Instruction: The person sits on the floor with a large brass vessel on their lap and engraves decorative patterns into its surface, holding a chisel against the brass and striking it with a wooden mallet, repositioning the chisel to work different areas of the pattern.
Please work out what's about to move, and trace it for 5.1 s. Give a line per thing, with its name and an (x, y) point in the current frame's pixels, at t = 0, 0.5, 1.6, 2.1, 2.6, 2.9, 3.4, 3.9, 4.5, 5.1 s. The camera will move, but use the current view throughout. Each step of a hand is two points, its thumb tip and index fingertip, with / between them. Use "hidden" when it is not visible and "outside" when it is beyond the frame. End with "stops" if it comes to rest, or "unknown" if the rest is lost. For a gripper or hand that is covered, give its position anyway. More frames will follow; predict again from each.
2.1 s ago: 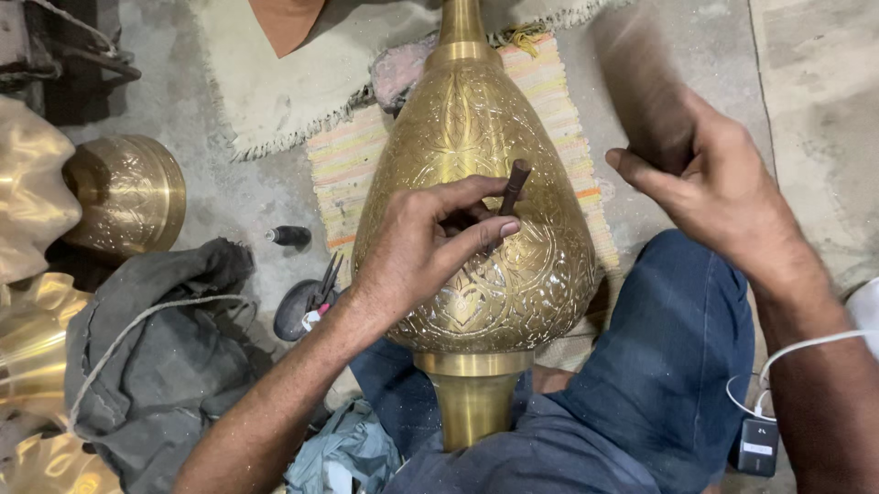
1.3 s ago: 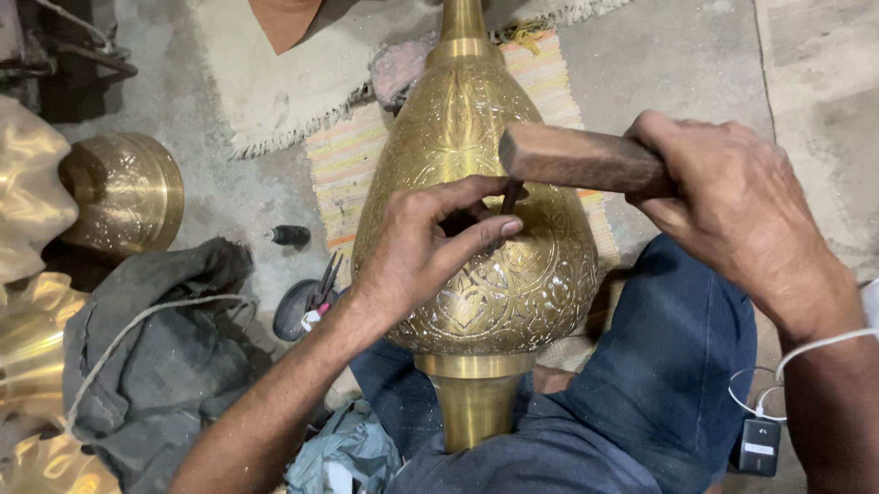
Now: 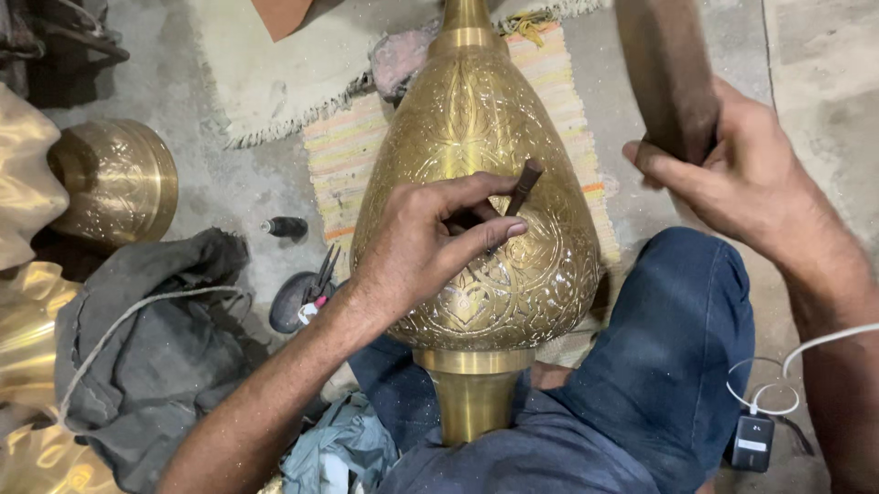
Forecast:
small dark metal chisel: (516, 200) (516, 189) (507, 186) (507, 181) (505, 190) (505, 181) stops
wooden bar mallet: (676, 99) (714, 89) (649, 111) (673, 86) (655, 93) (689, 86) (659, 100) (703, 92) (613, 145) (680, 109)
left hand: (511, 237)/(513, 190) (509, 223)/(511, 180) (507, 217)/(506, 172) (508, 212)/(503, 169) (508, 221)/(505, 173) (504, 212)/(501, 166) (505, 216)/(502, 176) (501, 210)/(503, 168) stops
right hand: (634, 158)/(650, 134) (645, 129)/(667, 109) (637, 146)/(667, 119) (624, 144)/(640, 91) (617, 159)/(628, 105) (641, 127)/(668, 89) (612, 150)/(623, 102) (640, 106)/(655, 107) (632, 183)/(641, 154) (624, 157)/(639, 134)

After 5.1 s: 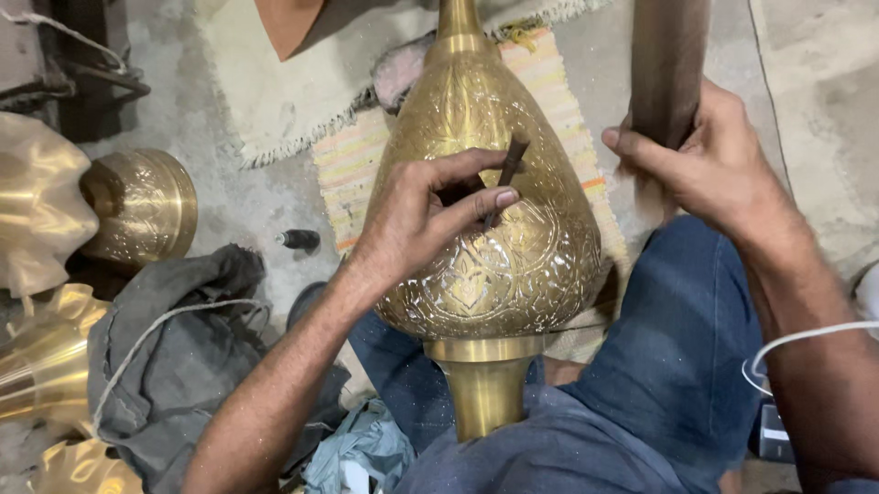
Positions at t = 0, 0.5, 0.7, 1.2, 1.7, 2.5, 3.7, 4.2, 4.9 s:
small dark metal chisel: (505, 176) (507, 177) (509, 179) (509, 178) (510, 180) (513, 182) (514, 180) (512, 185) (314, 251)
wooden bar mallet: (665, 93) (652, 98) (653, 106) (668, 106) (716, 92) (664, 124) (680, 126) (700, 116) (711, 194)
left hand: (504, 202)/(503, 165) (502, 201)/(506, 167) (503, 203)/(505, 166) (506, 203)/(510, 168) (505, 205)/(514, 168) (508, 205)/(513, 172) (509, 201)/(516, 175) (501, 207)/(513, 178) (316, 246)/(313, 222)
right hand: (615, 144)/(628, 121) (614, 159)/(620, 153) (608, 151)/(625, 129) (625, 152)/(631, 140) (659, 116)/(672, 113) (631, 161)/(630, 154) (648, 165)/(643, 163) (639, 159)/(645, 155) (670, 227)/(683, 204)

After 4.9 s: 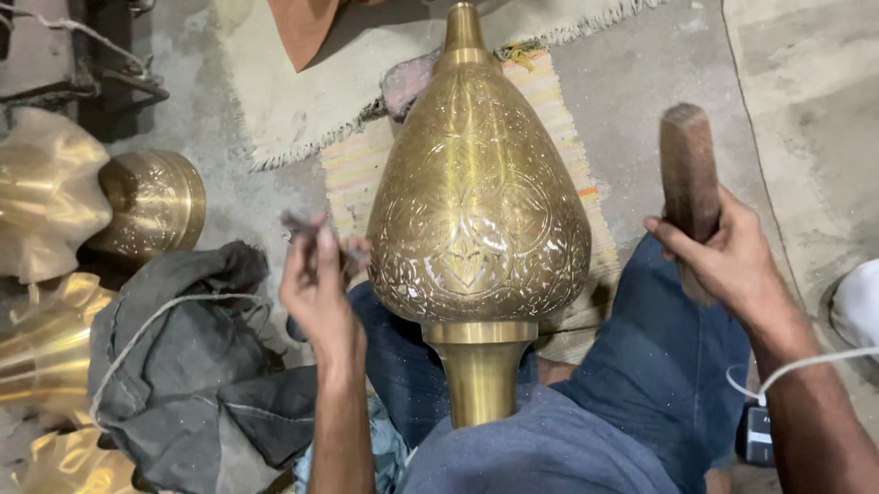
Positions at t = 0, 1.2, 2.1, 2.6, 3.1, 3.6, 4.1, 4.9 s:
large engraved teardrop brass vessel: (477, 206) (474, 210) (471, 214) (467, 221) (471, 223) stops
small dark metal chisel: (321, 239) (351, 256) (358, 282) (340, 267) (431, 210) (468, 153) stops
wooden bar mallet: (692, 199) (618, 242) (601, 236) (601, 230) (606, 221) (600, 125) (547, 15) (529, 28)
left hand: (324, 233)/(321, 213) (360, 258)/(360, 245) (366, 286)/(365, 271) (355, 270)/(340, 251) (446, 219)/(434, 193) (482, 167)/(464, 145) (476, 167)/(457, 156) (476, 166)/(461, 157)
right hand: (655, 229)/(667, 209) (582, 233)/(585, 216) (554, 268)/(595, 241) (564, 272)/(585, 199) (579, 261)/(594, 202) (600, 167)/(601, 119) (554, 48)/(550, 7) (548, 29)/(544, 10)

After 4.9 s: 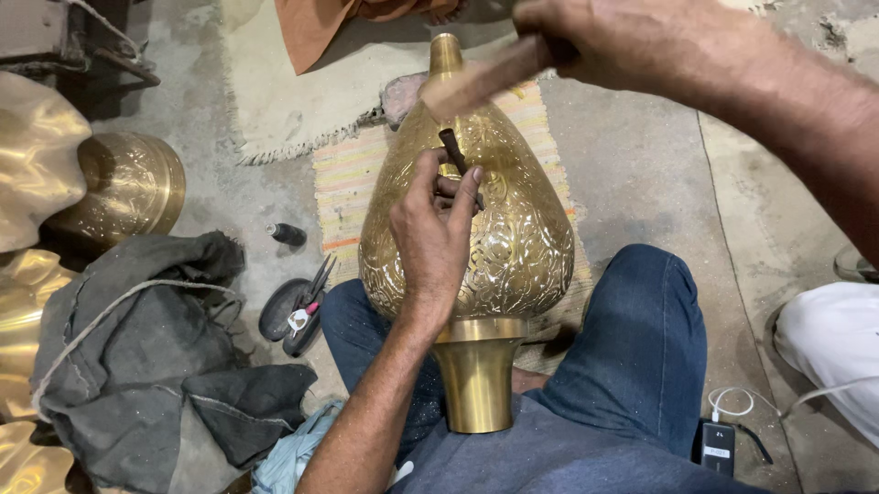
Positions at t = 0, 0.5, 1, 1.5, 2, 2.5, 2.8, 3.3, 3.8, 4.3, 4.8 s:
wooden bar mallet: (529, 58) (526, 72) (514, 81) (539, 33) (533, 39) (525, 76) (528, 82) (526, 77) (572, 42) (538, 52) (541, 72)
right hand: (545, 60)/(543, 44) (546, 77)/(543, 67) (534, 78)/(533, 65) (540, 85)/(550, 63) (538, 78)/(554, 35) (546, 92)/(558, 73) (548, 83)/(555, 73) (548, 85)/(550, 68) (548, 81)/(570, 55) (567, 88)/(552, 59) (568, 95)/(549, 64)

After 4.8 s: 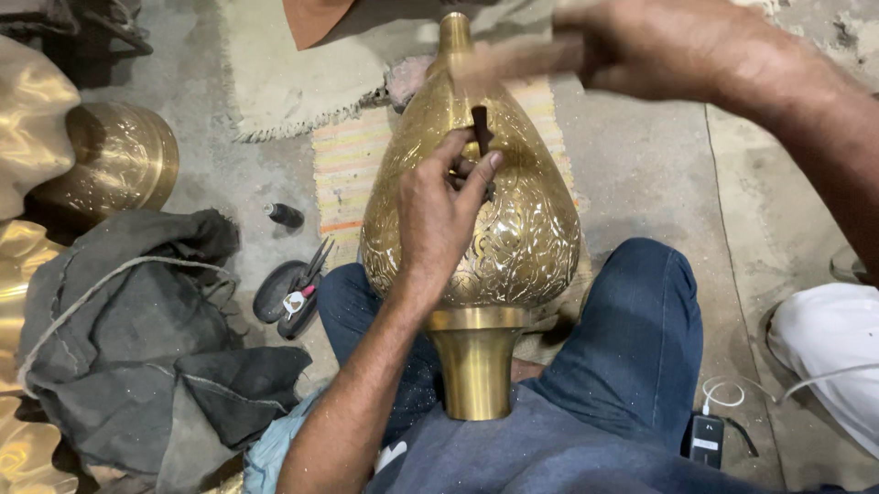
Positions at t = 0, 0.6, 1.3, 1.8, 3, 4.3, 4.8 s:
wooden bar mallet: (556, 56) (595, 29) (569, 73) (556, 35) (582, 33) (554, 75) (557, 71)
right hand: (583, 82)/(565, 49) (560, 70)/(580, 48) (584, 89)/(576, 61) (567, 85)/(576, 69) (565, 86)/(572, 68) (586, 100)/(577, 71) (580, 99)/(580, 80)

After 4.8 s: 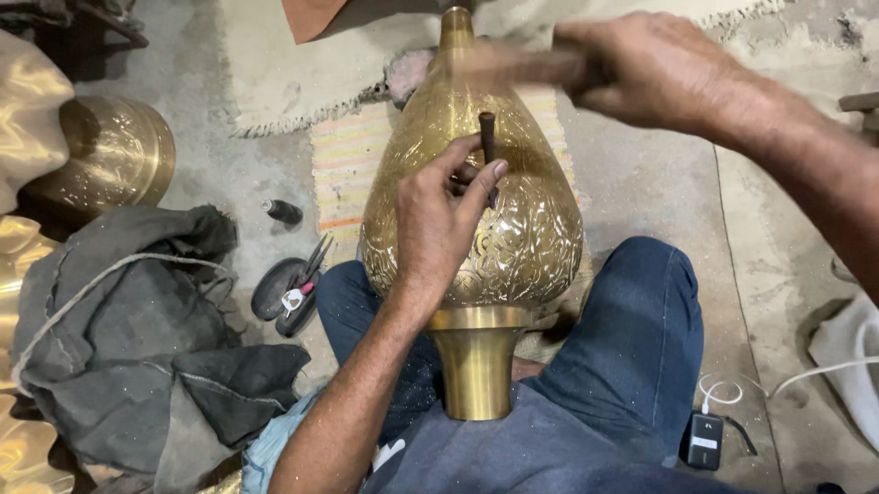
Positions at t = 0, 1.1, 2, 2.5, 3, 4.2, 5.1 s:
wooden bar mallet: (560, 67) (563, 66) (555, 41) (583, 36) (582, 42) (566, 69) (565, 94)

